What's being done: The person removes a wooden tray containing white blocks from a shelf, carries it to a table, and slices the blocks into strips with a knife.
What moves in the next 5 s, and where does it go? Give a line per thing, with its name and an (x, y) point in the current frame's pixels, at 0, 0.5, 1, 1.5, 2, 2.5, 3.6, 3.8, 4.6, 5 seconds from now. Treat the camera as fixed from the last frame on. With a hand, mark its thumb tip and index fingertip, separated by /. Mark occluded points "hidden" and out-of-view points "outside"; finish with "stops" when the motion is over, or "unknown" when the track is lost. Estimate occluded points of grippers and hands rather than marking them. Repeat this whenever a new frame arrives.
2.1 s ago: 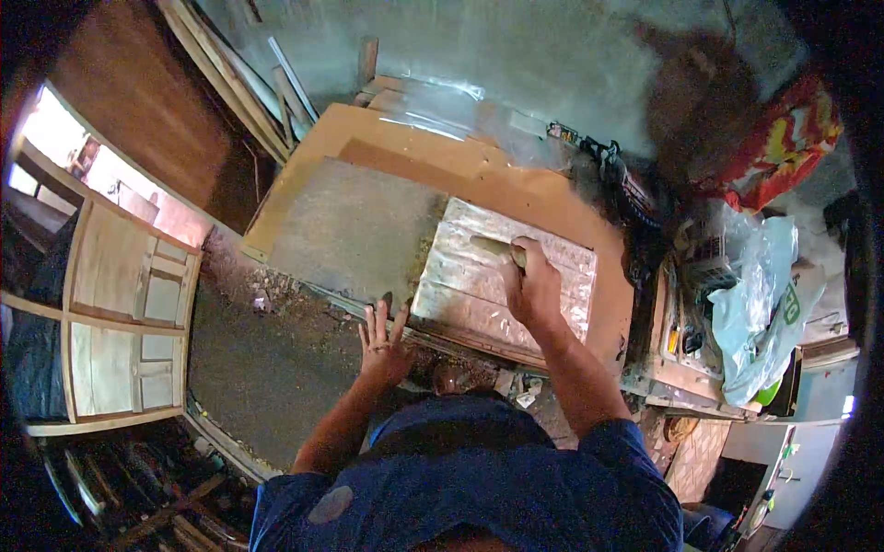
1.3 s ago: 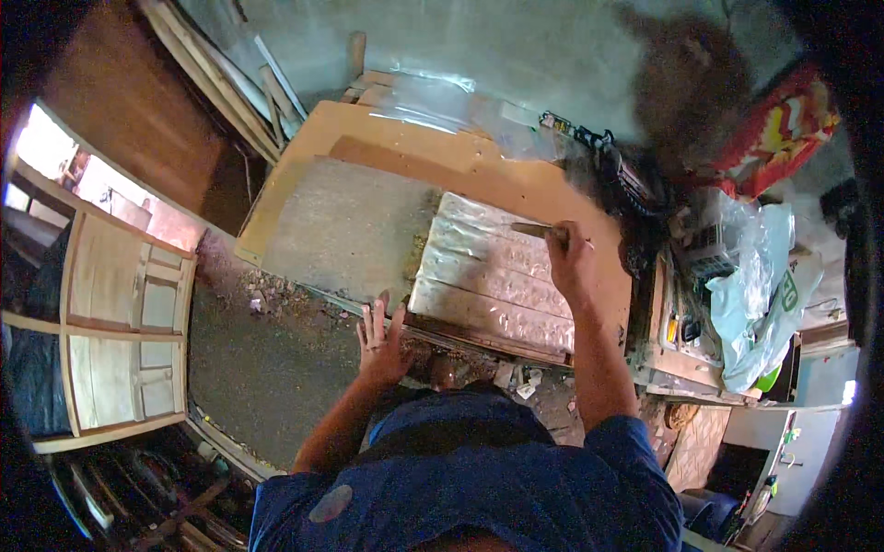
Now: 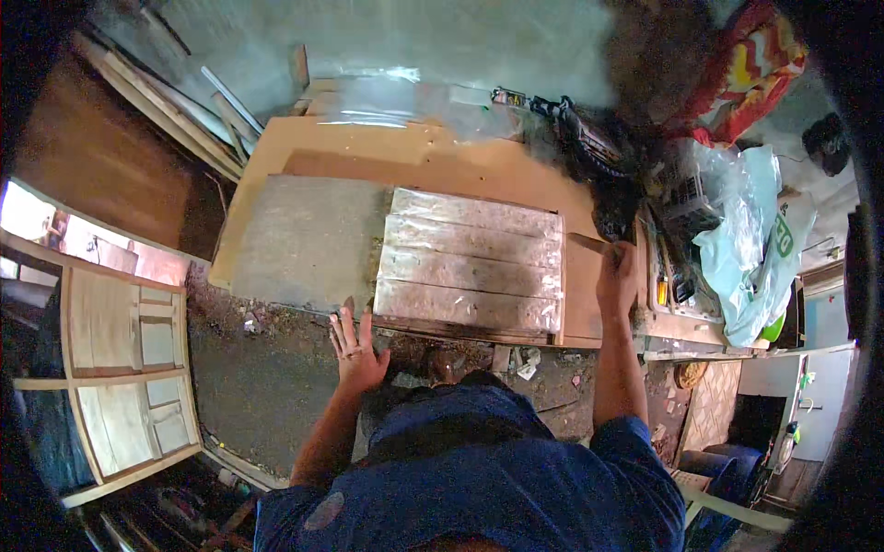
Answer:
knife: (597, 246) (528, 213) (469, 205) (540, 191) (568, 183) stops
left hand: (387, 349)/(366, 310) (390, 347)/(368, 309) (394, 346)/(371, 308) (387, 355)/(366, 310) (385, 353)/(366, 309) (409, 342)/(397, 293) (404, 320)/(411, 287) (418, 328)/(433, 291) (389, 317)/(360, 273) (388, 310)/(356, 261)
right hand: (610, 246)/(617, 244) (531, 223)/(541, 211) (489, 208)/(499, 190) (562, 200)/(567, 197) (581, 232)/(585, 226) (515, 331)/(534, 298) (505, 331)/(508, 297) (471, 340)/(471, 299) (541, 335)/(565, 298) (546, 322)/(563, 296)

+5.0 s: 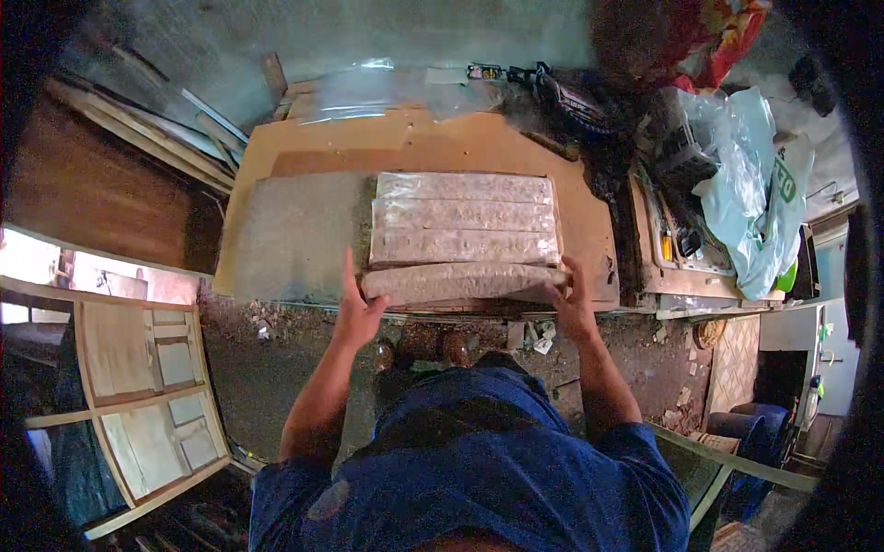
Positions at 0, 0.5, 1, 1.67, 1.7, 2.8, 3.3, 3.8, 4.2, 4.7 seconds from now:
left hand: (385, 294)/(347, 250) (396, 312)/(382, 266) (378, 274)/(360, 240) (368, 254)/(344, 224) (368, 255)/(344, 224) (374, 269)/(363, 239) (375, 266)/(362, 237) (404, 202)/(400, 171) (413, 198)/(408, 165) (417, 208)/(416, 172)
right hand: (547, 289)/(562, 260) (529, 303)/(541, 264) (540, 253)/(557, 246) (521, 252)/(530, 245) (521, 254)/(531, 244) (542, 270)/(544, 245) (543, 258)/(548, 241) (501, 205)/(505, 175) stops

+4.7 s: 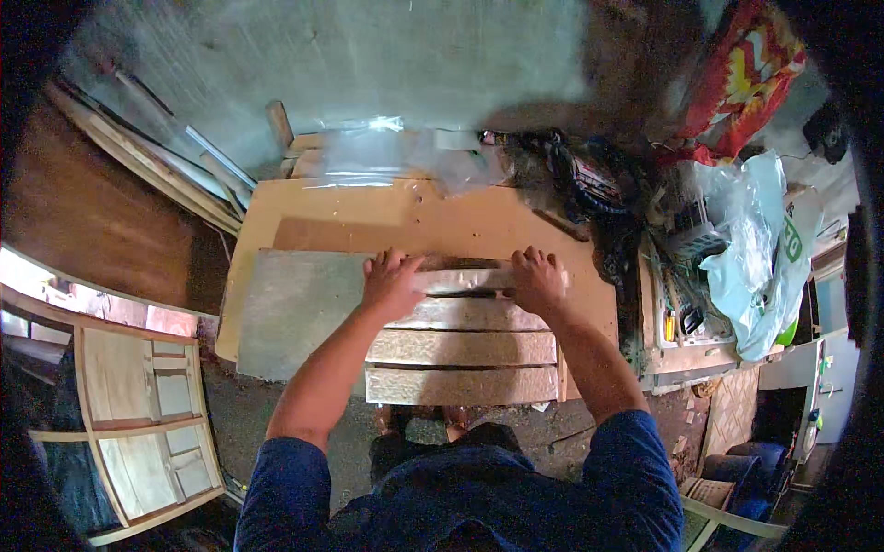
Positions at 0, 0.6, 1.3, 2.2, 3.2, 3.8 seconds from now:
left hand: (422, 296)/(422, 257) (409, 295)/(413, 261) (393, 285)/(387, 260) (367, 313)/(351, 291) (377, 311)/(373, 293) (381, 313)/(372, 294)
right hand: (506, 290)/(518, 256) (527, 287)/(528, 256) (540, 290)/(544, 279) (523, 306)/(539, 298) (542, 314)/(553, 294) (546, 319)/(549, 305)

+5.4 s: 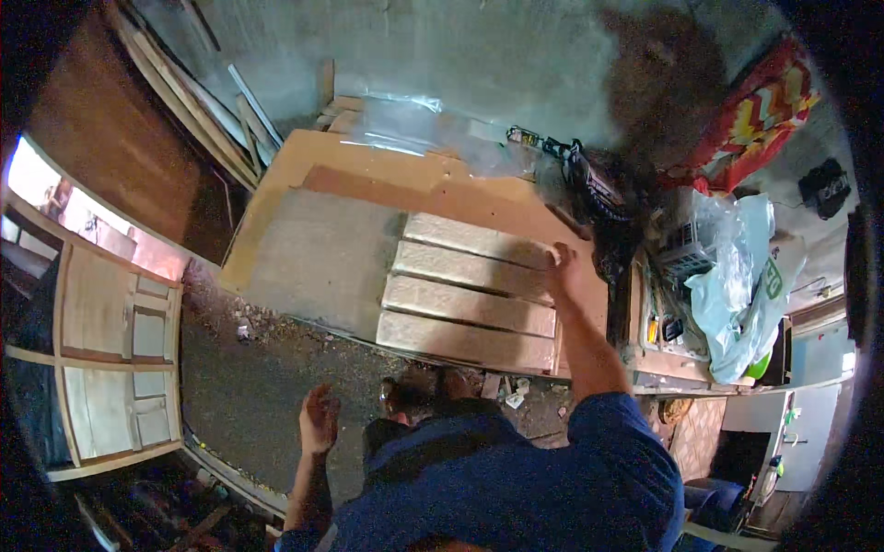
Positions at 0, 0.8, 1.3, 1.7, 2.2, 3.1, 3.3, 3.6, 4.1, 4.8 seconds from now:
knife: (569, 222) (580, 230) (467, 320) (478, 332) (527, 332) (581, 353) (592, 341) (596, 353) (584, 347) (496, 339)
left hand: (334, 403)/(327, 388) (412, 430)/(395, 412) (417, 396)/(390, 374) (418, 400)/(392, 380) (435, 390)/(409, 362) (481, 381)/(469, 348) (502, 373)/(491, 343) (513, 373)/(504, 338) (478, 373)/(460, 340) (425, 390)/(389, 370)
right hand: (546, 258)/(553, 243) (582, 245)/(588, 233) (474, 329)/(477, 310) (481, 336)/(485, 319) (532, 340)/(535, 325) (585, 357)/(592, 348) (596, 349)/(605, 339) (603, 356)/(610, 345) (582, 361)/(593, 344) (500, 349)/(504, 326)

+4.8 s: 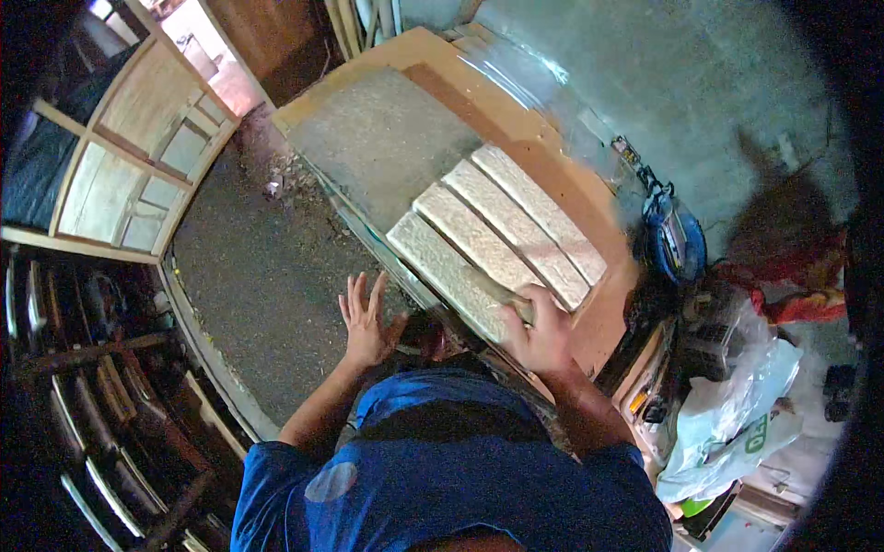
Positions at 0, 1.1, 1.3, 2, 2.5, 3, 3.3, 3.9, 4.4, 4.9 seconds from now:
knife: (504, 297) (504, 233) (522, 256) (579, 319) (596, 338) (597, 345) (588, 317) (536, 258) (489, 213) (525, 185)
left hand: (404, 316)/(382, 275) (400, 317)/(375, 274) (405, 318)/(382, 274) (434, 318)/(424, 271) (455, 322)/(458, 278) (445, 324)/(440, 276) (424, 326)/(413, 279) (400, 325)/(382, 279) (394, 324)/(373, 280) unknown
right hand: (500, 312)/(517, 292) (520, 238)/(531, 231) (540, 263)/(551, 254) (587, 328)/(599, 324) (599, 350)/(609, 348) (606, 353)/(618, 352) (583, 328)/(598, 322) (538, 264)/(556, 254) (491, 226)/(507, 212) (533, 190)/(545, 185)

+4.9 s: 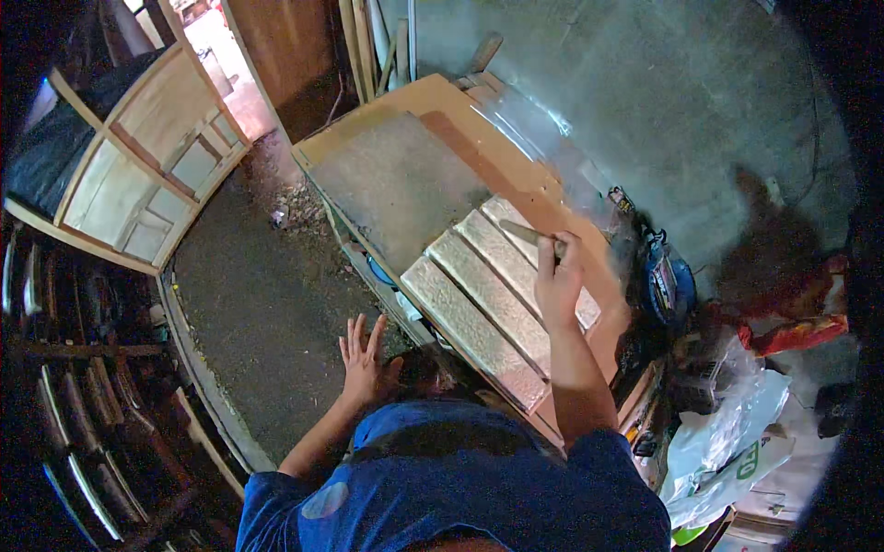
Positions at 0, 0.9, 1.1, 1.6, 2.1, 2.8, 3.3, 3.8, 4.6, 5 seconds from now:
knife: (532, 237) (588, 324) (597, 339) (608, 359) (627, 317) (571, 267) (556, 234) (563, 224) (613, 312) (621, 335)
right hand: (540, 243)/(550, 237) (602, 328)/(608, 326) (614, 341)/(621, 340) (623, 366)/(631, 363) (624, 324)/(635, 322) (581, 275)/(594, 266) (558, 241)/(572, 233) (568, 231)/(580, 225) (619, 319)/(627, 316) (629, 342)/(636, 340)

